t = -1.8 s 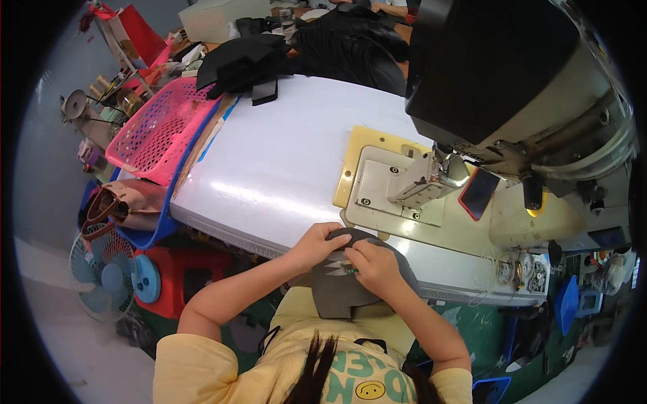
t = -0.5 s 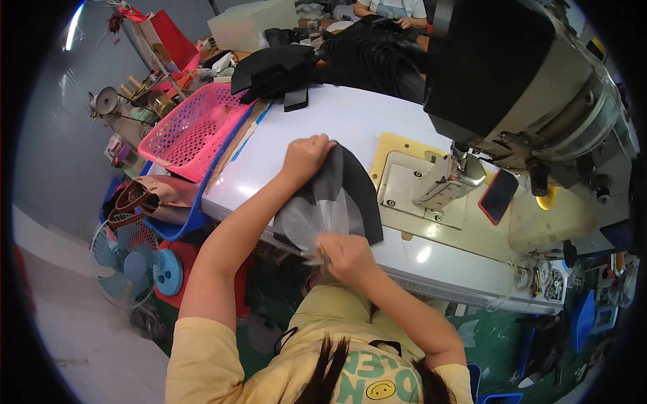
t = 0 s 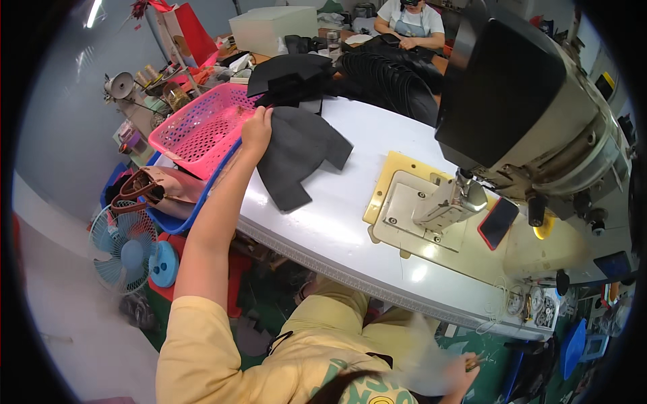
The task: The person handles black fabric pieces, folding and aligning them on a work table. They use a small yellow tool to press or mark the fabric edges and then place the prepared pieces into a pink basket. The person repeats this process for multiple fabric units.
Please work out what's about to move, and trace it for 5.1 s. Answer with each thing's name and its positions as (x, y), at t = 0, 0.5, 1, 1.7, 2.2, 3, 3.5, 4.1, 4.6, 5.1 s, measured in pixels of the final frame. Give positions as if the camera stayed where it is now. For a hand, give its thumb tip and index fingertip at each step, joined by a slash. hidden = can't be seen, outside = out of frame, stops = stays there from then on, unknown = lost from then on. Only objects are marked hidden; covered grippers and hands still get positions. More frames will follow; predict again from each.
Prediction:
yellow-handled thread snips: (473, 363) (457, 278) (427, 193) hidden hidden (389, 269) (407, 277) (372, 298) (349, 281) (359, 270)
black notched fabric piece: (300, 149) (284, 180) stops
black notched fabric piece: hidden hidden (285, 70) (367, 273) (382, 257) (388, 286) (384, 293) (385, 296) (380, 276) (376, 257)
clear plastic backing film: hidden hidden hidden hidden (379, 256) (389, 285) (387, 291) (385, 294) (371, 271) (374, 252)
left hand: (273, 112)/(265, 119) (274, 145)/(266, 148) (255, 89)/(255, 81) (338, 259)/(349, 247) (331, 247)/(336, 237) (367, 276)/(370, 267) (376, 281)/(383, 263) (370, 272)/(380, 272) (357, 241)/(357, 246) (383, 214)/(370, 209)
right hand: (459, 359)/(456, 362) (483, 356)/(491, 354) (443, 312)/(445, 307) (355, 273)/(349, 244) (431, 260)/(436, 254) (377, 266)/(393, 249) (377, 274)/(396, 268) (366, 281)/(374, 277) (352, 276)/(352, 264) (363, 268)/(362, 252)

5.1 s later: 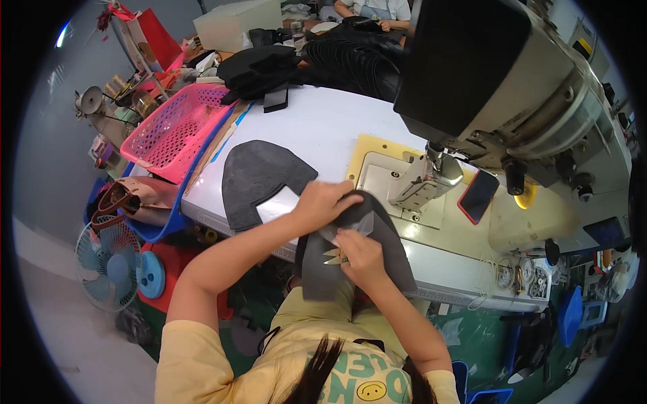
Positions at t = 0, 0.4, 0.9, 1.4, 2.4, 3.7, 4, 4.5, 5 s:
yellow-handled thread snips: (339, 258) (425, 319) (480, 353) (478, 322) (303, 164) (383, 272) (431, 276) (356, 157) (299, 84)
black notched fabric piece: (356, 242) (345, 163) (274, 99) (257, 172) (251, 160) (248, 165) stops
clear plastic backing film: (352, 237) (355, 220) (438, 351) hidden hidden hidden hidden hidden hidden
left hand: (358, 198)/(344, 194) (345, 115)/(325, 113) (260, 65)/(244, 74) (239, 137)/(234, 141) (273, 212)/(271, 170) (231, 69)/(222, 76) (231, 65)/(227, 76) (236, 71)/(235, 90) (237, 74)/(241, 85)
right hand: (343, 255)/(340, 239) (371, 277)/(372, 269) (472, 345)/(472, 346) (480, 317)/(482, 313) (290, 164)/(302, 171) (384, 274)/(383, 259) (431, 272)/(430, 266) (331, 155)/(329, 149) (295, 81)/(294, 93)

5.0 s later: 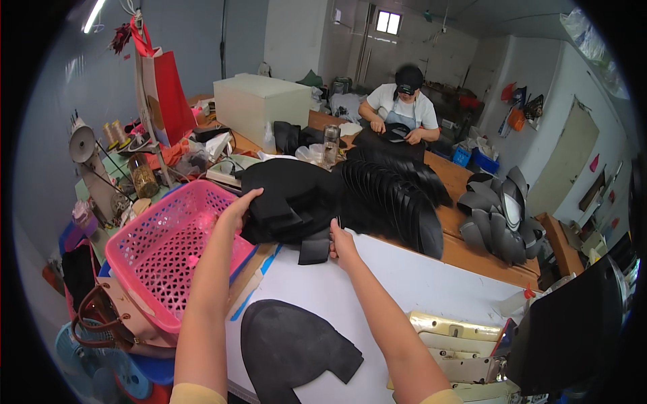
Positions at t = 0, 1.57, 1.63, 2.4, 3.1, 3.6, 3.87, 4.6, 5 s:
yellow-handled thread snips: (338, 224) (301, 210) (300, 214) (331, 234) (413, 323) (487, 401) outside outside outside
stack of black fabric pieces: (291, 197) (308, 197) (309, 200) (318, 211) (398, 279) (417, 290) (409, 301) stops
black notched fabric piece: hidden hidden hidden hidden hidden (416, 378) outside outside outside
clear plastic backing film: hidden hidden hidden hidden hidden (416, 378) outside outside outside
left hand: (263, 190)/(263, 200) (266, 209)/(281, 215) (270, 213)/(284, 219) (318, 266)/(314, 237) (370, 316)/(366, 286) (379, 368)/(360, 316) outside outside outside
right hand: (334, 220)/(330, 233) (288, 221)/(313, 203) (288, 226)/(314, 204) (328, 257)/(334, 212) (400, 335)/(417, 307) (466, 398)/(469, 390) outside/(476, 402) outside outside

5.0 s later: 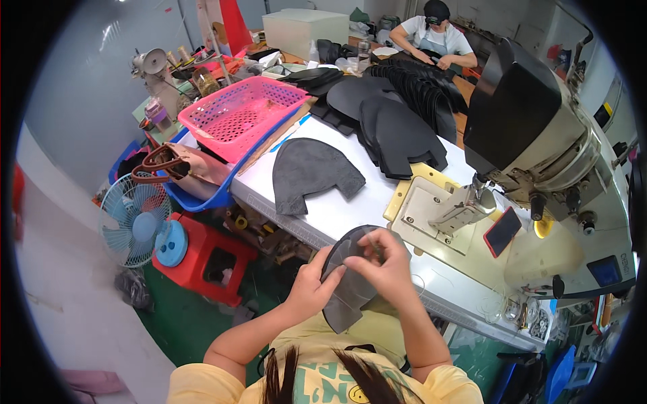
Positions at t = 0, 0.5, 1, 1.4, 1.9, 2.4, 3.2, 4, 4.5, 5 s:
yellow-handled thread snips: (375, 255) (325, 287) (326, 288) (329, 290) (323, 282) (418, 332) (370, 247) (434, 263) (462, 269) (525, 356)
black notched fabric piece: (356, 273) (347, 281) (345, 286) (350, 283) (344, 262) (302, 211) (370, 219) (361, 230) (361, 239) (302, 204)
clear plastic backing film: (356, 273) (345, 287) (349, 288) (355, 287) (352, 263) (352, 275) (378, 204) (391, 236) (415, 268) (500, 341)
left hand: (343, 271)/(341, 253) (306, 274)/(316, 260) (312, 272)/(327, 267) (319, 262)/(330, 266) (315, 233)/(322, 237) (268, 169)/(272, 170) (348, 224)/(343, 227) (362, 236)/(355, 233) (324, 230)/(322, 231) (255, 195)/(257, 194)
right hand: (351, 259)/(365, 246) (318, 277)/(324, 269) (327, 284)/(318, 263) (327, 279)/(326, 269) (316, 269)/(320, 265) (405, 319)/(407, 322) (350, 236)/(364, 211) (398, 223)/(403, 225) (454, 251)/(449, 262) (520, 349)/(517, 352)

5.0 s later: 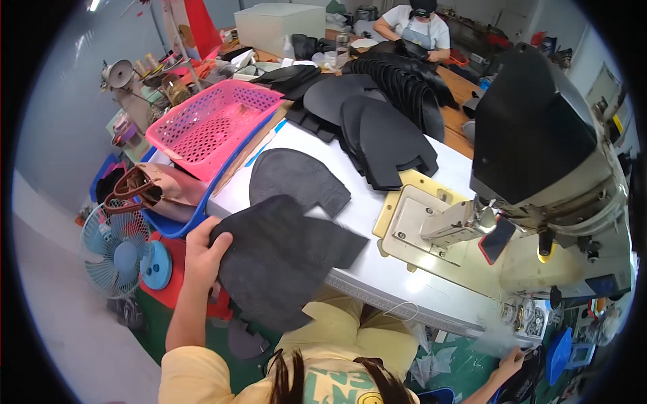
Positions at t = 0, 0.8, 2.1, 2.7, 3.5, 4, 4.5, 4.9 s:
yellow-handled thread snips: (524, 352) (501, 352) (489, 339) (419, 294) (385, 268) (423, 271) (376, 294) (357, 288)
black notched fabric piece: (280, 258) (294, 180) (270, 168) stops
clear plastic backing film: (497, 339) (481, 339) (476, 333) hidden hidden hidden hidden hidden
black notched fabric piece: hidden (391, 143) (381, 137) (373, 251) (374, 290) (378, 307) (384, 305) (376, 295)
clear plastic backing film: hidden hidden hidden (373, 251) (374, 291) (379, 307) (385, 305) (376, 295)
left hand: (229, 233)/(231, 230) (300, 225)/(303, 181) (349, 140)/(336, 141) (383, 315)/(385, 290) (362, 270)/(364, 257) (374, 289)/(374, 279) (365, 286)/(372, 276) (351, 266)/(363, 269)
right hand: (518, 346)/(515, 349) (500, 348)/(505, 348) (493, 333)/(488, 335) (403, 284)/(407, 284) (376, 269)/(391, 252) (386, 267)/(406, 256) (366, 281)/(376, 276) (352, 279)/(358, 273)

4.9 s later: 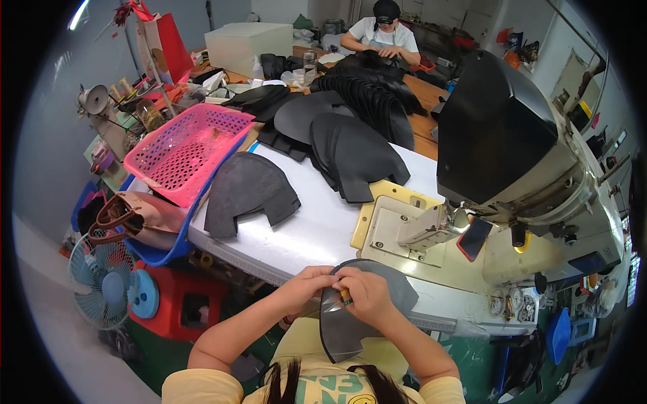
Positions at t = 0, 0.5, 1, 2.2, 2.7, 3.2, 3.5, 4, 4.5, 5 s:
yellow-handled thread snips: (343, 298) (331, 308) (321, 277) (345, 273) (453, 348) (460, 342) (469, 351) (479, 333) (371, 288) (435, 287)
black notched fabric piece: (362, 303) (350, 287) (344, 283) (343, 223) (288, 148) (248, 191) stops
clear plastic backing film: (362, 303) (345, 290) (340, 280) (337, 240) (410, 329) (434, 338) (439, 342) (461, 332) hidden hidden
black notched fabric piece: hidden hidden hidden hidden hidden (360, 153) (363, 155) (367, 159) (366, 218) (371, 294)
left hand: (335, 277)/(346, 279) (321, 256)/(325, 264) (322, 246)/(321, 251) (341, 173)/(324, 173) (271, 105)/(253, 107) (239, 153)/(229, 140) (357, 153)/(344, 131) (358, 152)/(344, 129) (361, 226)/(345, 189) (359, 270)/(360, 264)
right hand: (338, 290)/(342, 283) (326, 296)/(330, 290) (324, 276)/(321, 257) (340, 273)/(338, 259) (444, 339)/(439, 344) (455, 338)/(454, 343) (464, 348)/(463, 351) (475, 326)/(479, 326) (374, 286)/(388, 256) (410, 285)/(423, 273)

